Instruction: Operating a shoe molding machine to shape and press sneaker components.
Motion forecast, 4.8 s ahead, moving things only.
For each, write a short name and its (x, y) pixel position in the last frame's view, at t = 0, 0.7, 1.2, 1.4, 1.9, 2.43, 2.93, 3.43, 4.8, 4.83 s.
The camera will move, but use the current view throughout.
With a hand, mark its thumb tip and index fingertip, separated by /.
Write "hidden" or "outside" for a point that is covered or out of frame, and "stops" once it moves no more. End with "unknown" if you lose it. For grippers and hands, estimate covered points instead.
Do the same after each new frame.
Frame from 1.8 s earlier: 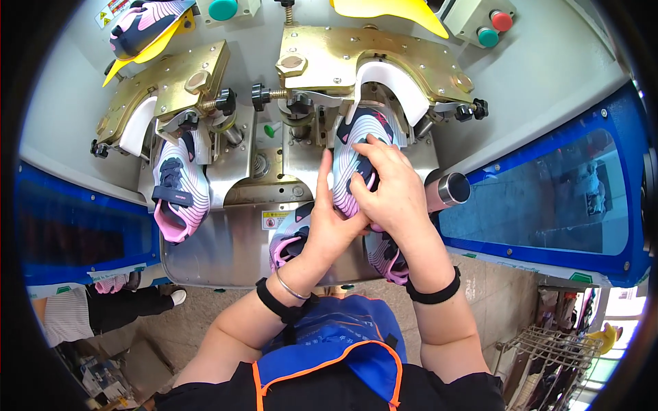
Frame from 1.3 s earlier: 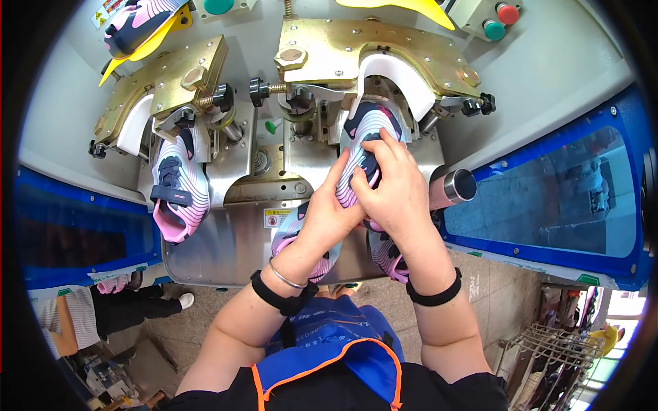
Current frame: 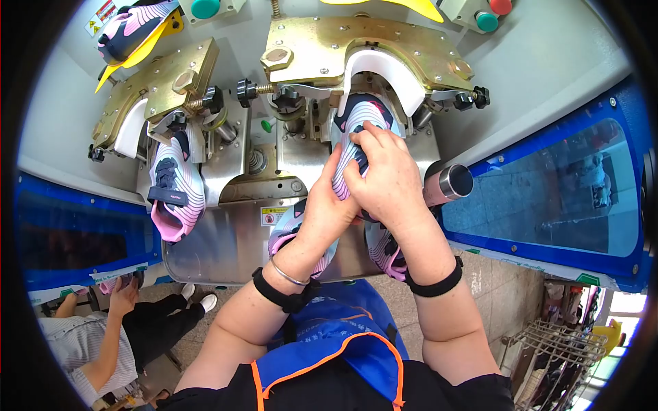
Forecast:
pink and navy striped shoe upper: (362, 144) (361, 147) (360, 149) (361, 149) (365, 148) (371, 156) stops
pink and navy striped shoe upper: (293, 238) (293, 238) (293, 238) (293, 238) (293, 238) (293, 238) (310, 243) (289, 273) outside outside
left hand: (368, 190)/(340, 147) (369, 192)/(342, 149) (364, 193)/(342, 153) (366, 194)/(344, 158) (364, 195)/(343, 158) (273, 244)/(266, 233) (278, 239)/(269, 237) (246, 246)/(268, 240) (189, 231)/(203, 231) (187, 230)/(199, 228)
right hand: (354, 162)/(359, 135) (357, 164)/(360, 138) (356, 166)/(358, 138) (355, 165)/(356, 137) (352, 166)/(356, 136) (332, 315)/(323, 292) (316, 304)/(304, 280) (325, 319)/(333, 299) (342, 147)/(325, 141) (301, 184)/(284, 176)

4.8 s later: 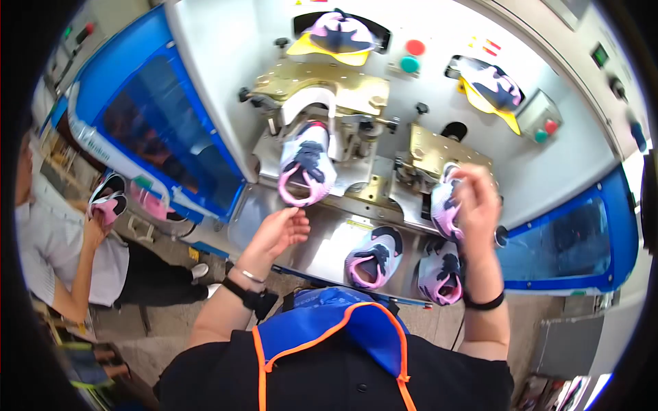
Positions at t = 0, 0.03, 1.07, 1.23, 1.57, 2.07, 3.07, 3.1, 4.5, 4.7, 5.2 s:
pink and navy striped shoe upper: (306, 164) (306, 164) (271, 244) (272, 237) (346, 244) (459, 277) hidden hidden (444, 268) stops
pink and navy striped shoe upper: (339, 33) (339, 33) (339, 33) (339, 33) (339, 33) (339, 33) (360, 32) (367, 33) (303, 158) stops
left hand: (293, 208)/(302, 214) (290, 206)/(299, 210) (256, 265)/(262, 258) (258, 255)/(264, 256) (328, 253)/(331, 265) (382, 268)/(378, 277) (307, 235)/(314, 238) (308, 234)/(315, 238) (292, 170)/(304, 177) (292, 169)/(303, 179) (288, 169)/(299, 182)
right hand: (462, 183)/(455, 177) (436, 195)/(430, 187) (370, 283)/(370, 276) (361, 278)/(363, 272) (323, 287)/(333, 268) (456, 313)/(466, 304) (370, 47)/(375, 33) (376, 41)/(383, 26) (283, 174)/(299, 146) stops

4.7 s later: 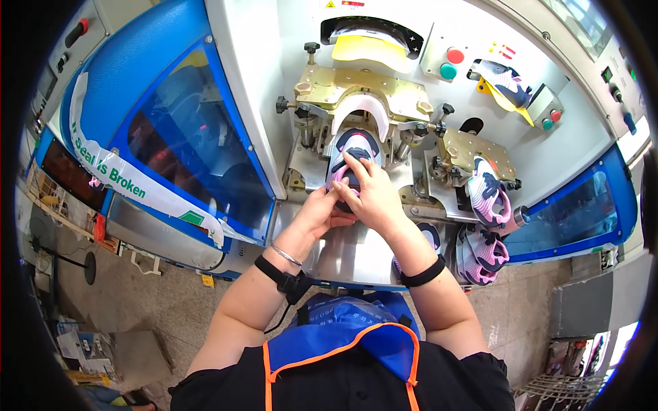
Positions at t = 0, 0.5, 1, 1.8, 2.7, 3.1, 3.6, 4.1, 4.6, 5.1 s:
pink and navy striped shoe upper: (424, 245) (424, 245) (424, 245) (424, 245) (421, 254) (399, 85) (374, 36) stops
left hand: (341, 178)/(350, 186) (337, 178)/(345, 191) (337, 177)/(347, 189) (334, 188)/(341, 202) (336, 195)/(333, 201) (339, 198)/(334, 204) (342, 202)/(335, 206) (332, 193)/(329, 200) (318, 216)/(329, 229) (438, 209)/(425, 217)
right hand: (338, 186)/(350, 154) (335, 188)/(347, 154) (336, 184)/(348, 154) (332, 201)/(341, 163) (407, 281)/(421, 271) (418, 139)/(438, 116) (403, 77)/(431, 57) (408, 167)/(404, 160) (455, 305)/(452, 299) (466, 291)/(454, 288)

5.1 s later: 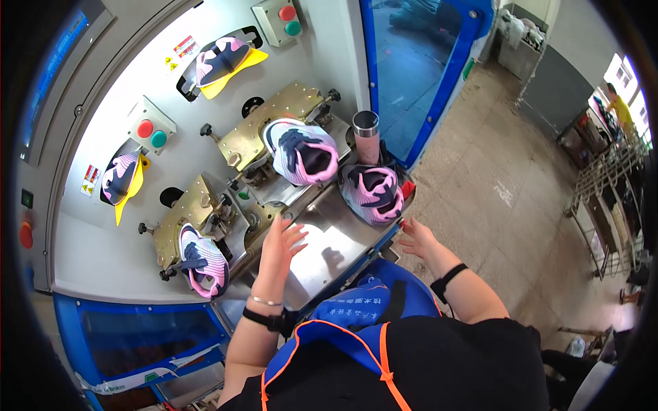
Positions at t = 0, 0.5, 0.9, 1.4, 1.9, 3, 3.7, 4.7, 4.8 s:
pink and navy striped shoe upper: (301, 152) (323, 175) (327, 218) (309, 260) (329, 241) (327, 242) (408, 266) (533, 363) (541, 366)
pink and navy striped shoe upper: (371, 191) (371, 191) (371, 191) (371, 191) (371, 191) (341, 227) hidden (520, 360) (528, 362)
left hand: (277, 216)/(290, 219) (331, 184)/(308, 174) (338, 232)/(309, 219) (274, 242)/(281, 242) (322, 253)/(319, 230) (307, 240)/(325, 242) (395, 246)/(403, 257) (560, 304)/(554, 306) (570, 305)/(565, 309)
right hand: (410, 219)/(401, 223) (414, 188)/(410, 184) (350, 216)/(339, 185) (325, 245)/(311, 211) (338, 212)/(333, 195) (368, 196)/(364, 213) (402, 285)/(399, 277) (534, 369)/(532, 363) (542, 372)/(539, 367)

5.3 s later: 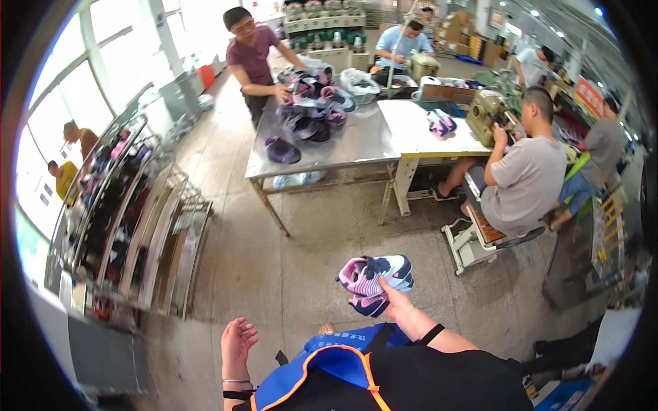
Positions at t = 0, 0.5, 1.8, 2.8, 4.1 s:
pink and navy striped shoe upper: (375, 276) (406, 167) (434, 121) stops
pink and navy striped shoe upper: (370, 300) (395, 185) (437, 115) stops
pink and light blue shoe upper: hidden hidden (340, 86) (340, 86) (372, 121)
left hand: (237, 321)/(244, 320) (261, 232)/(268, 235) (268, 152)/(254, 153) (281, 158)/(277, 163) (263, 167)/(268, 161)
right hand: (379, 277)/(369, 277) (408, 170)/(402, 172) (327, 69)/(310, 86) (320, 54)/(288, 70) (373, 116)/(374, 127)

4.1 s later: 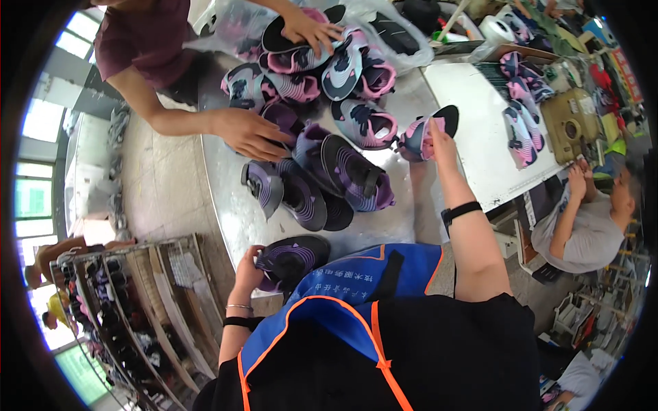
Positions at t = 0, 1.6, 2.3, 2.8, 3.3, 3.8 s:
pink and light blue shoe upper: (427, 136) (425, 160) stops
black and purple shoe upper: (291, 259) (282, 207) hidden hidden hidden hidden
bunch of black and purple shoe uppers: (298, 193) (298, 193) (218, 225) (279, 213) (251, 226) (248, 234)
bunch of black and purple shoe uppers: (350, 170) (335, 192) (282, 201) (281, 222) (272, 175) (280, 143)
left hand: (260, 267)/(262, 250) (289, 212)/(284, 186) (237, 235)/(235, 229) (270, 211)/(272, 202) (255, 229)/(268, 217) (254, 252)/(262, 236)
right hand: (429, 124)/(426, 138) (377, 208)/(388, 172) (328, 195)/(349, 165) (331, 219)/(339, 194) (343, 198)/(354, 174) (331, 155)/(338, 127)

